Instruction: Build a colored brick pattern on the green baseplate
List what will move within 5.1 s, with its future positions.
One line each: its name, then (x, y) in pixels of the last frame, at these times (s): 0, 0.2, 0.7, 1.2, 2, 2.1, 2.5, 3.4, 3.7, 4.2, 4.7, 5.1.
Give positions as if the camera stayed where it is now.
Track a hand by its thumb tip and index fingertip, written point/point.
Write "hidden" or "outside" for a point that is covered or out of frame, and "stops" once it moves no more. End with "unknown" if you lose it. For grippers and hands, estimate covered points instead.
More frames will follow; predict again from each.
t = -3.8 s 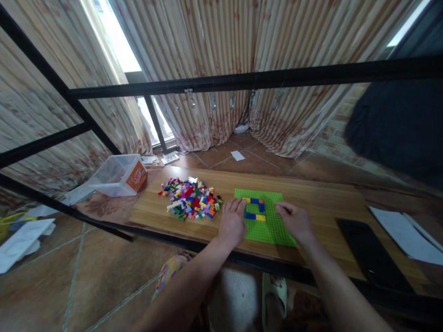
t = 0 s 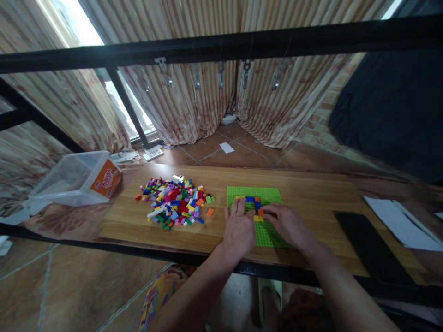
left hand: (252, 222)/(255, 215) (254, 222)/(256, 214) (254, 223)/(256, 214) (253, 225)/(257, 213) (254, 230)/(257, 212) (254, 230)/(257, 211) (254, 231)/(256, 211) (256, 230)/(258, 215) (256, 229)/(258, 215) (255, 232)/(259, 213) (256, 229)/(260, 214) (254, 224)/(261, 214)

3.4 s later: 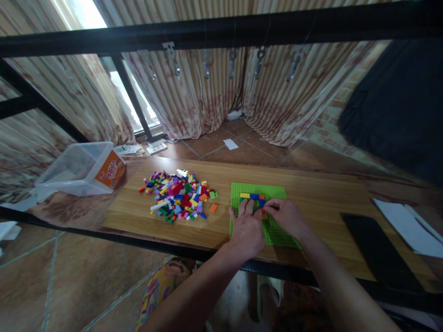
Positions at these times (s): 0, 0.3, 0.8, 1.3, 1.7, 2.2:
left hand: (259, 227)/(262, 213) (260, 226)/(262, 212) (258, 229)/(263, 211) (259, 227)/(264, 212) (258, 222)/(265, 212) (245, 211)/(251, 196)
right hand: (265, 207)/(262, 211) (265, 207)/(264, 211) (269, 208)/(266, 212) (267, 209)/(264, 212) (268, 209)/(263, 213) (275, 201)/(270, 204)

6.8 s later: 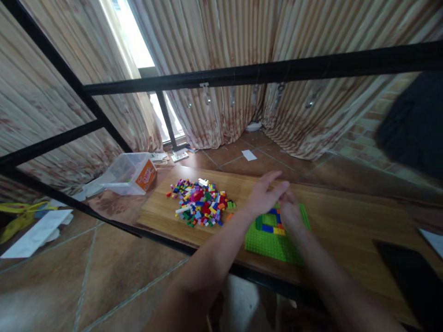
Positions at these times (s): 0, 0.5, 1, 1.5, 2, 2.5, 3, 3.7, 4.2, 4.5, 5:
orange brick: (229, 218) (229, 218) (229, 218) (229, 218) (229, 218) (229, 218) (268, 204) (265, 213) (265, 213) hidden hidden
left hand: (286, 184)/(287, 174) (254, 192)/(257, 194) (232, 184)/(233, 185) (215, 182)/(217, 181) (194, 181)/(197, 179) (195, 180)/(197, 179) (240, 194)/(243, 193) (253, 213)/(257, 208) (256, 217)/(260, 210) (273, 229)/(269, 211) (274, 232)/(271, 214)
right hand: (278, 191)/(272, 184) (260, 190)/(260, 180) (255, 190)/(256, 181) (244, 185)/(249, 176) (241, 187)/(240, 181) (229, 220)/(226, 217) (266, 207)/(262, 202) (268, 217)/(261, 204) (275, 211)/(268, 201) (281, 209)/(275, 201) (276, 214)/(269, 204)

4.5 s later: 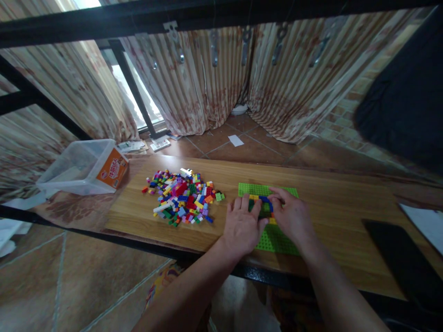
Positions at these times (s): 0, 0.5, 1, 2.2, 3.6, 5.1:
left hand: (267, 220)/(261, 201) (268, 223)/(263, 204) (268, 223)/(263, 206) (241, 202)/(246, 195) (255, 215)/(255, 210) (267, 223)/(260, 200)
right hand: (274, 198)/(267, 189) (269, 203)/(260, 193) (267, 204)/(260, 195) (266, 202)/(259, 202) (260, 205)/(253, 206) (263, 194)/(262, 192)

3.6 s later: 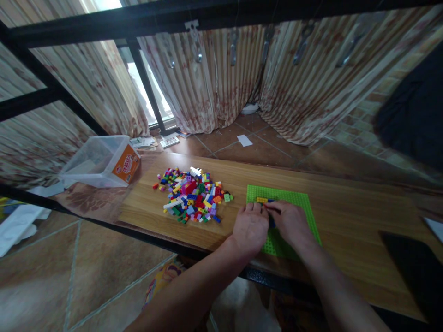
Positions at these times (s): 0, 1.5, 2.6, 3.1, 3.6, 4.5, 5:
green brick: hidden hidden hidden (239, 193) (269, 208) (267, 213) (268, 214)
left hand: (263, 218)/(263, 212) (277, 227)/(270, 203) (200, 189)/(200, 186) (233, 190)/(237, 187) (265, 198)/(259, 212) (258, 208)/(258, 209) (256, 208)/(258, 208)
right hand: (269, 207)/(261, 208) (273, 197)/(272, 195) (292, 191)/(286, 188) (291, 192)/(283, 189) (271, 211)/(264, 203) (271, 215)/(267, 211) (272, 213)/(268, 212)

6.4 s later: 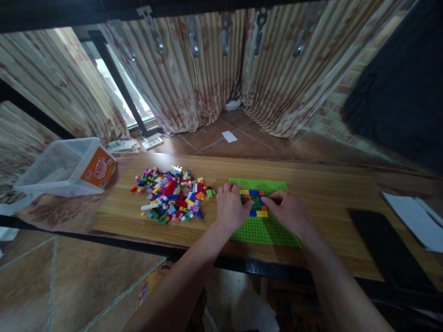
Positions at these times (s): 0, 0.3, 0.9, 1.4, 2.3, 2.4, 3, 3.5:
left hand: (251, 201)/(241, 189) (251, 201)/(241, 189) (251, 203)/(239, 188) (250, 199)/(240, 188) (279, 235)/(266, 208) (279, 236)/(266, 209) (283, 241)/(264, 208) (284, 241)/(264, 208)

